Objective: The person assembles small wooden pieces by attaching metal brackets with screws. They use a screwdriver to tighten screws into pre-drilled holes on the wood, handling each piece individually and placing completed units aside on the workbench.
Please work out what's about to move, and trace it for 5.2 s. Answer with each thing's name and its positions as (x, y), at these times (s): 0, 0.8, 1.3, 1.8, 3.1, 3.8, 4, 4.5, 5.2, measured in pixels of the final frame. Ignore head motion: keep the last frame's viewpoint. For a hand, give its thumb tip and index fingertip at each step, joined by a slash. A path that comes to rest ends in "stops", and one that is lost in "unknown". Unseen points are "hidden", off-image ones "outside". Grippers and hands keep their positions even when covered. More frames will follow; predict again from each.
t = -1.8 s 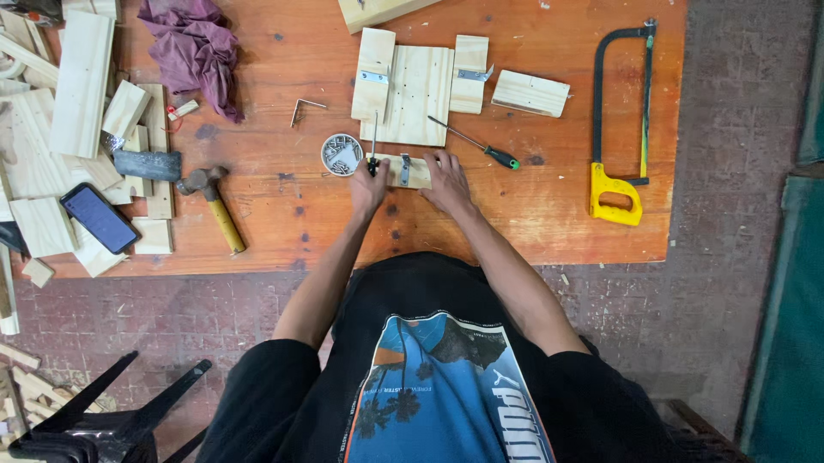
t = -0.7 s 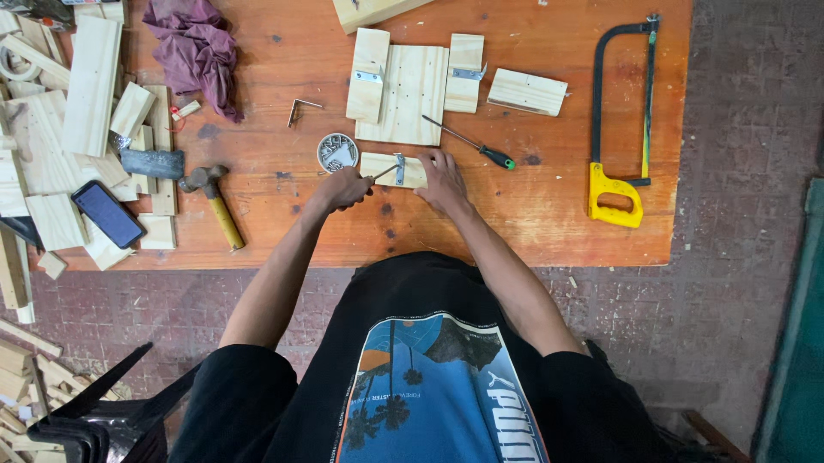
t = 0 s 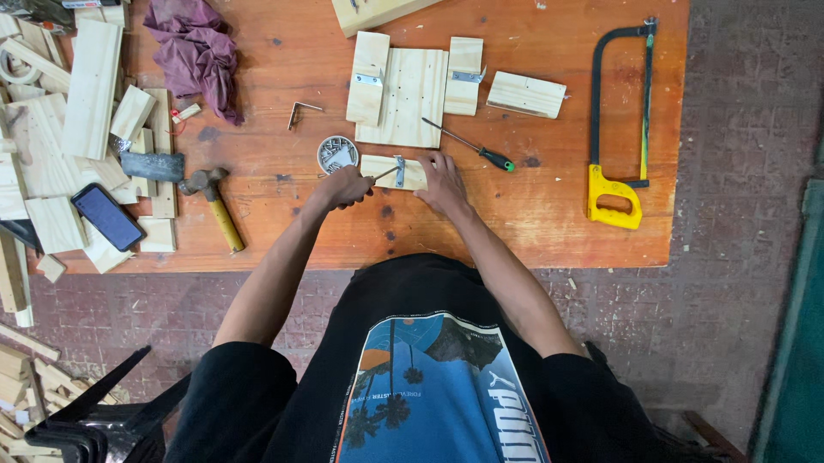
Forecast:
black and yellow screwdriver: (371, 181) (375, 179) (387, 167) hidden hidden (387, 159) (384, 158) (390, 164) (385, 159)
left hand: (370, 182)/(369, 197) (373, 179)/(371, 194) (384, 170)/(375, 182) (395, 165)/(388, 167) (397, 168)/(396, 142) (382, 161)/(397, 148) (386, 153)/(379, 146) (383, 158)/(391, 146) (386, 153)/(382, 143)
right hand: (415, 195)/(418, 160) (415, 195)/(419, 160) (415, 193)/(417, 160) (415, 196)/(417, 162) (398, 159)/(401, 157) (386, 171)/(394, 162) (382, 165)/(389, 163) stops

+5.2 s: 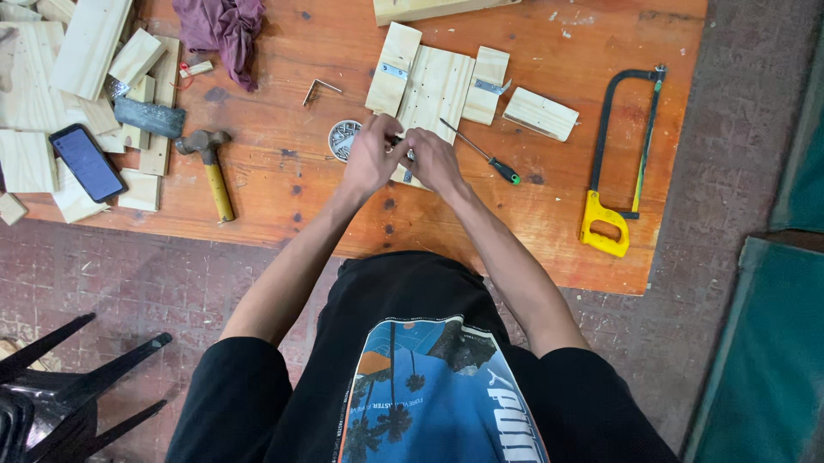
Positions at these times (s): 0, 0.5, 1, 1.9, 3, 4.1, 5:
black and yellow screwdriver: (403, 149) hidden hidden (395, 174) (384, 169) (395, 168) (391, 169)
left hand: (407, 143)/(404, 132) (404, 155)/(426, 158) (409, 151)/(396, 139) (385, 193)/(381, 194) (368, 175)/(366, 182) (385, 177)/(380, 179) (386, 170)/(381, 176)
right hand: (401, 155)/(406, 153) (407, 157)/(412, 156) (401, 156)/(408, 162) (429, 199)/(441, 166) stops

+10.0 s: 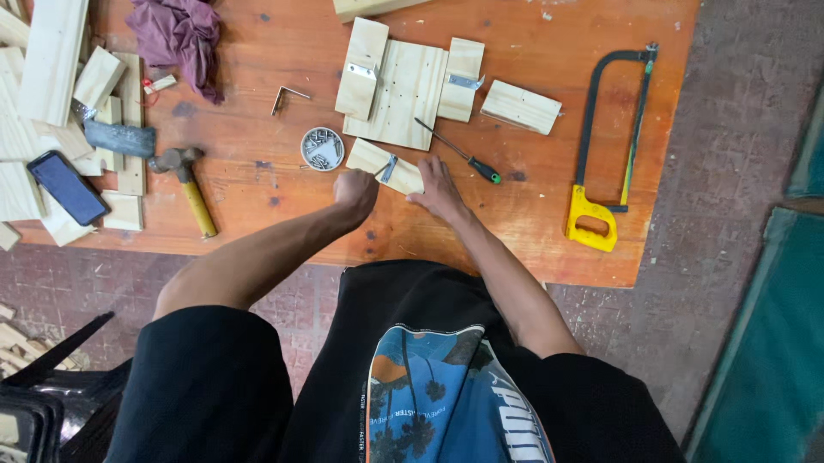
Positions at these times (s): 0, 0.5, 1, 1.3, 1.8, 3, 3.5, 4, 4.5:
small wooden block with metal bracket: (386, 168) (383, 171) (385, 179) (386, 181) (389, 187) (384, 201) stops
black and yellow screwdriver: (373, 177) (343, 191) (351, 185) (355, 187) (361, 188) (351, 197) (350, 199) (350, 210) (357, 202)
left hand: (363, 191)/(360, 197) (347, 201)/(330, 207) (358, 190)/(337, 200) (360, 188)/(339, 194) (364, 196)/(344, 196) (347, 201)/(336, 204) (340, 199)/(334, 208) (352, 209)/(341, 218) (357, 199)/(342, 210)
right hand: (407, 203)/(418, 172) (405, 206)/(414, 172) (413, 201)/(413, 174) (411, 197)/(410, 177) (414, 200)/(409, 178) (417, 219)/(411, 187) (417, 219)/(410, 185) stops

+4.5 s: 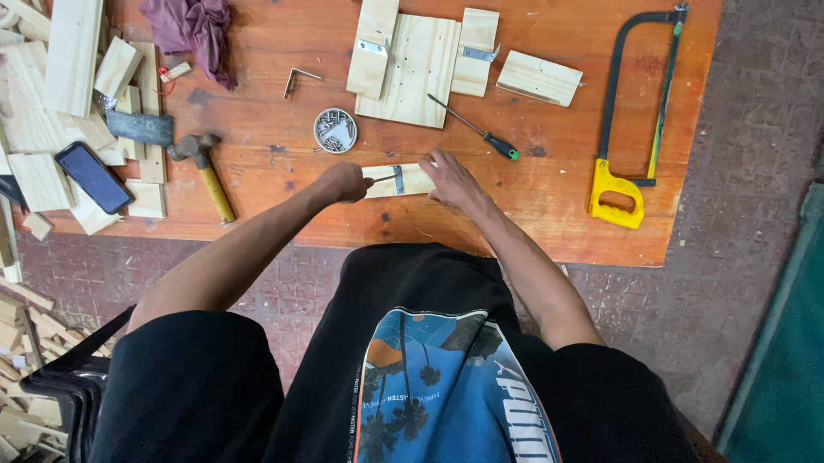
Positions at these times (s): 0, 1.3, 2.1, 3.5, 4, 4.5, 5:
small wooden block with metal bracket: (398, 180) (396, 178) (403, 177) (416, 164) stops
black and yellow screwdriver: (371, 181) (378, 192) (392, 195) (423, 181) (422, 186) (424, 184) (414, 179)
left hand: (371, 178)/(356, 190) (383, 204)/(371, 211) (400, 214)/(395, 213) (406, 166)/(411, 156) (403, 167)/(407, 155) (402, 186)/(405, 146) (404, 191)/(409, 151)
right hand: (431, 198)/(418, 164) (431, 198)/(417, 163) (414, 188)/(424, 188) (433, 189)/(441, 192) (431, 195)/(434, 200) (430, 199)/(432, 198) (411, 197)/(418, 204)

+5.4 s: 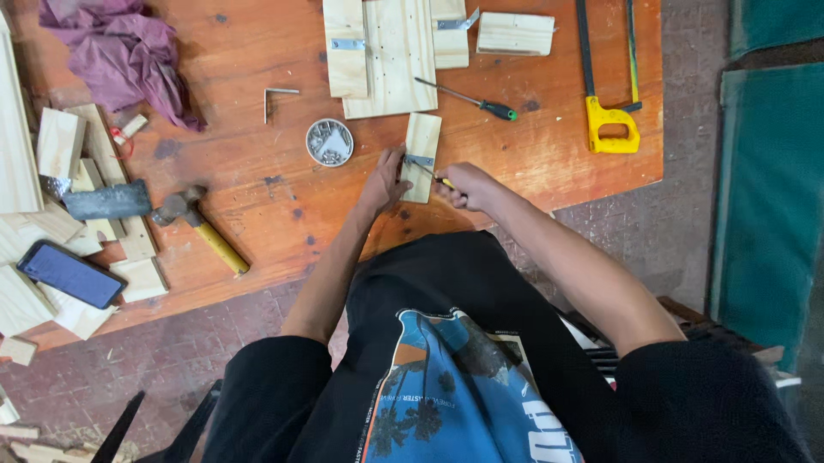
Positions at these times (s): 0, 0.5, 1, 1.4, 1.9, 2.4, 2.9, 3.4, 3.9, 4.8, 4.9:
small wooden block with metal bracket: (418, 158) (417, 158) (418, 158) (417, 157) (419, 155) (422, 155) (422, 157) (426, 149) (450, 138) (529, 105) (522, 109)
black and yellow screwdriver: (440, 179) (425, 176) (427, 177) (425, 167) (422, 163) (442, 169) (483, 147) (482, 146) (488, 154) stops
left hand: (412, 185)/(407, 148) (412, 185)/(405, 139) (413, 184)/(406, 139) (411, 184)/(405, 138) (414, 184)/(408, 138) (415, 181)/(407, 135) (400, 174)/(407, 149) (423, 184)/(401, 148) (452, 172)/(425, 143) (487, 139)/(480, 124) (490, 134)/(483, 120)
right hand: (435, 173)/(436, 188) (434, 190)/(438, 191) (430, 181)/(437, 188) (430, 179)/(436, 186) (430, 172)/(434, 179) (442, 180)/(454, 180) (485, 161)/(494, 159) (481, 163)/(491, 150) (448, 150)/(448, 156) (544, 98)/(536, 86) (536, 102)/(529, 90)

